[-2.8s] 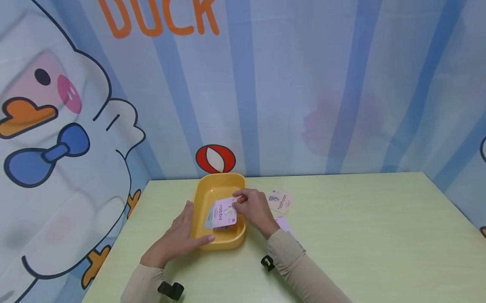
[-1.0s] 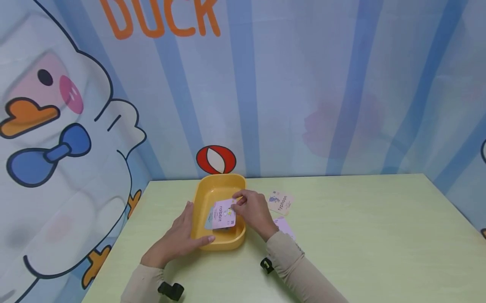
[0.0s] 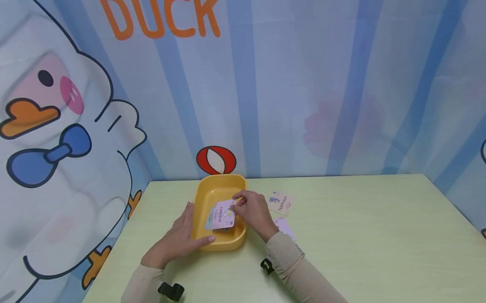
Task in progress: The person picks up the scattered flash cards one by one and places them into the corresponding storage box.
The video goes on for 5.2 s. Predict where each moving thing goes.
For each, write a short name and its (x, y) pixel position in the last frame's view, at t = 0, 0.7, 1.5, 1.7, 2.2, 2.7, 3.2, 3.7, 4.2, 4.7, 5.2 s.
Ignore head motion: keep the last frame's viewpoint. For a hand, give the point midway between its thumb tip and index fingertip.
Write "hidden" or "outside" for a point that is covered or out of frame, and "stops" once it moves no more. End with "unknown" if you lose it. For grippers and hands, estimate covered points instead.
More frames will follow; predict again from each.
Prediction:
pink rabbit flash card: (224, 215) (224, 214) (224, 214) (224, 213) (224, 215) (224, 215) (224, 215) (226, 219) (225, 222) stops

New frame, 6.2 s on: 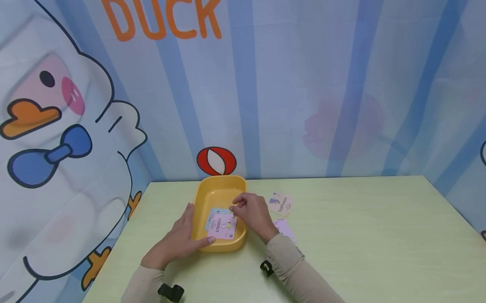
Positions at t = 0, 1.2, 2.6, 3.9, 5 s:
right hand: (232, 203) (231, 206) (238, 211) (269, 220) (273, 225)

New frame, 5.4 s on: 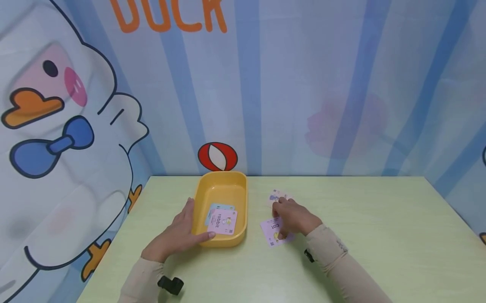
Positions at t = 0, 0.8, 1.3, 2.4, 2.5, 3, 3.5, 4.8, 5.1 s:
purple cat flash card: (276, 231) (276, 231) (276, 231) (277, 230) (277, 230) (279, 229) (281, 228) (280, 224) (280, 221)
right hand: (273, 222) (273, 222) (273, 222) (275, 220) (275, 219) (274, 216) (275, 216) (276, 211) (277, 207)

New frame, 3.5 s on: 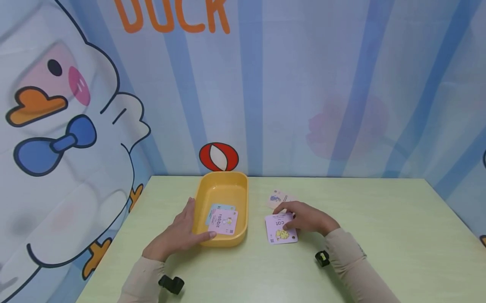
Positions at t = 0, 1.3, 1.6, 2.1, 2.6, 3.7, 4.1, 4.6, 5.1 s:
purple cat flash card: (282, 228) (281, 224) (281, 221) (282, 214) (283, 209) (282, 203) (280, 201) (278, 200) (276, 200)
right hand: (276, 216) (277, 211) (278, 208) (279, 203) (280, 197) (279, 191) (278, 190) (276, 189) (274, 189)

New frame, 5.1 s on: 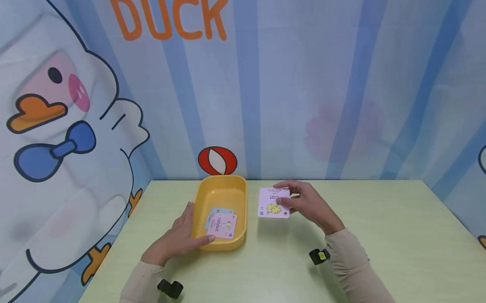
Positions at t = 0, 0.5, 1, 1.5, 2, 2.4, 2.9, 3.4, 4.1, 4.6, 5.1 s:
purple cat flash card: (274, 203) (273, 203) (270, 203) (267, 204) (263, 205) (261, 206) (260, 207) (257, 208) (253, 211) (250, 211) (248, 212)
right hand: (272, 191) (270, 191) (268, 192) (265, 192) (261, 193) (259, 194) (258, 195) (255, 196) (252, 199) (249, 200) (247, 201)

